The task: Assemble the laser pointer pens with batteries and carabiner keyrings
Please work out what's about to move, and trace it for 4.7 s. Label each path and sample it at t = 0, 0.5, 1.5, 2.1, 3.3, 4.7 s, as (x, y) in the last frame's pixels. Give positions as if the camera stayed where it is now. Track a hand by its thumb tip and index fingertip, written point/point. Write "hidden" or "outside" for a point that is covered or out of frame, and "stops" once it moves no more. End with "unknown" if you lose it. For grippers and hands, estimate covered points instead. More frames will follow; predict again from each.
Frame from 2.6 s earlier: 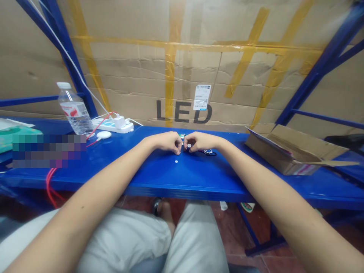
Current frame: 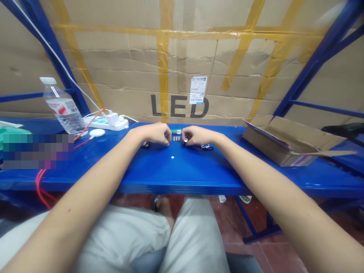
small silver button battery: (168, 144) (170, 145) (184, 138) hidden hidden hidden
small silver button battery: hidden hidden hidden (165, 144) (183, 137) hidden
left hand: (166, 144)/(169, 144) (169, 145)/(171, 145) (184, 138)/(186, 137) (164, 141)/(169, 141) (184, 138)/(185, 138) (167, 136)/(168, 137)

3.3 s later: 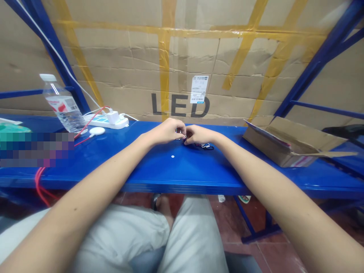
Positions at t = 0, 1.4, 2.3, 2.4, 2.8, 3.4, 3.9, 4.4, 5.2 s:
purple laser pen body: (185, 140) (183, 138) (177, 128) (176, 127) (175, 126) (169, 119) (176, 121) (180, 124) (181, 127)
small pen end cap: hidden hidden (181, 120) (182, 120) (184, 121) (186, 117) (188, 118) (184, 124) (185, 126)
left hand: (184, 137)/(185, 137) (167, 135)/(169, 136) (180, 121)/(179, 121) (180, 122)/(180, 121) (179, 117)/(176, 115) (171, 112)/(174, 111) (181, 121)/(179, 118) (183, 127)/(182, 124) (182, 128)/(183, 126)
right hand: (187, 145)/(183, 140) (183, 145)/(184, 139) (178, 127)/(184, 121) (181, 122)/(184, 120) (183, 120)/(188, 119) (186, 114)/(189, 117) (185, 115)/(183, 116) (182, 124)/(185, 122) (186, 127)/(189, 133)

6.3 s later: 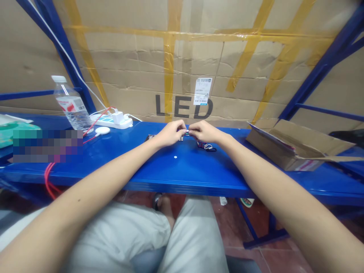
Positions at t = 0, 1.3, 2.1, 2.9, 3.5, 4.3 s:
purple laser pen body: (185, 130) (184, 131) (185, 130) (162, 121) (168, 123) (180, 128)
purple carabiner keyring: hidden hidden hidden (201, 143) (193, 140) (187, 130)
left hand: (186, 130)/(185, 132) (187, 132)/(186, 134) (188, 130)/(187, 134) (166, 124)/(163, 125) (172, 126)/(170, 128) (182, 130)/(183, 131)
right hand: (189, 133)/(195, 137) (186, 134)/(191, 138) (189, 130)/(192, 133) (200, 139)/(195, 139) (194, 137)/(193, 137) (187, 127)/(188, 129)

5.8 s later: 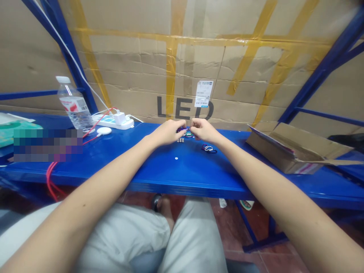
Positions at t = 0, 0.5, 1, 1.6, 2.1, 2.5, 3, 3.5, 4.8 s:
purple carabiner keyring: (190, 130) (189, 129) (192, 134) (194, 140) (195, 142) (195, 142) (195, 142) (195, 142) (197, 140)
left hand: (185, 131)/(185, 131) (182, 129)/(184, 127) (182, 124)/(182, 123) (179, 109)/(185, 109) (161, 99)/(182, 110) stops
right hand: (191, 130)/(195, 129) (191, 128)/(194, 128) (186, 128)/(186, 130) (183, 130)/(188, 134) (184, 130)/(187, 134) (184, 130)/(188, 135) (183, 130)/(186, 135) (183, 130)/(186, 135) (186, 129)/(188, 134)

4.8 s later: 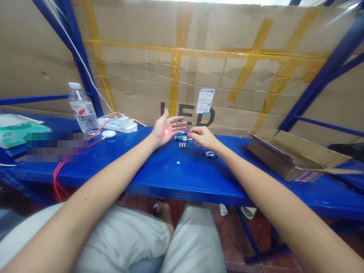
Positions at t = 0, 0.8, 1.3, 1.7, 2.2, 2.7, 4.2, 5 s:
purple laser pen body: (188, 132) (187, 133) (185, 130) (183, 135) (184, 135) (181, 135) stops
left hand: (166, 106)/(185, 117) (185, 133)/(185, 133) (179, 130)/(182, 130) (178, 133)/(181, 134) (177, 134)/(182, 135) (173, 132)/(177, 133) (156, 141)/(162, 140) (165, 147)/(164, 145)
right hand: (188, 134)/(190, 139) (190, 136)/(188, 133) (190, 132)/(190, 131) (189, 135)/(188, 136) (191, 137)/(187, 136) (192, 135)/(188, 135) (187, 138)/(181, 140) (187, 138)/(181, 140)

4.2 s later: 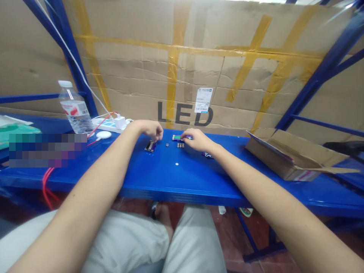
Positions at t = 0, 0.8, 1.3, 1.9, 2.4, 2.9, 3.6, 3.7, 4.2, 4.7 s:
purple laser pen body: (154, 146) (158, 149) (176, 136) (195, 130) (193, 131) (188, 135) stops
stack of button batteries: (178, 145) (178, 145) (178, 145) (178, 145) (178, 145) (177, 147) (186, 133) (188, 135) hidden hidden
left hand: (154, 142)/(159, 141) (163, 148)/(162, 145) (179, 132)/(178, 130) (174, 142)/(181, 146) (176, 145)/(179, 147) (175, 150)/(178, 150) (186, 134)/(188, 134) (187, 134)/(189, 135) (184, 131)/(187, 132) (189, 136)/(191, 136)
right hand: (185, 139)/(179, 141) (185, 139)/(179, 140) (181, 136)/(179, 137) (193, 135)/(195, 131) (192, 136)/(191, 133) (189, 141)/(186, 137) (189, 142)/(190, 141) (189, 141)/(189, 140) (189, 137)/(187, 136) (189, 138)/(188, 140)

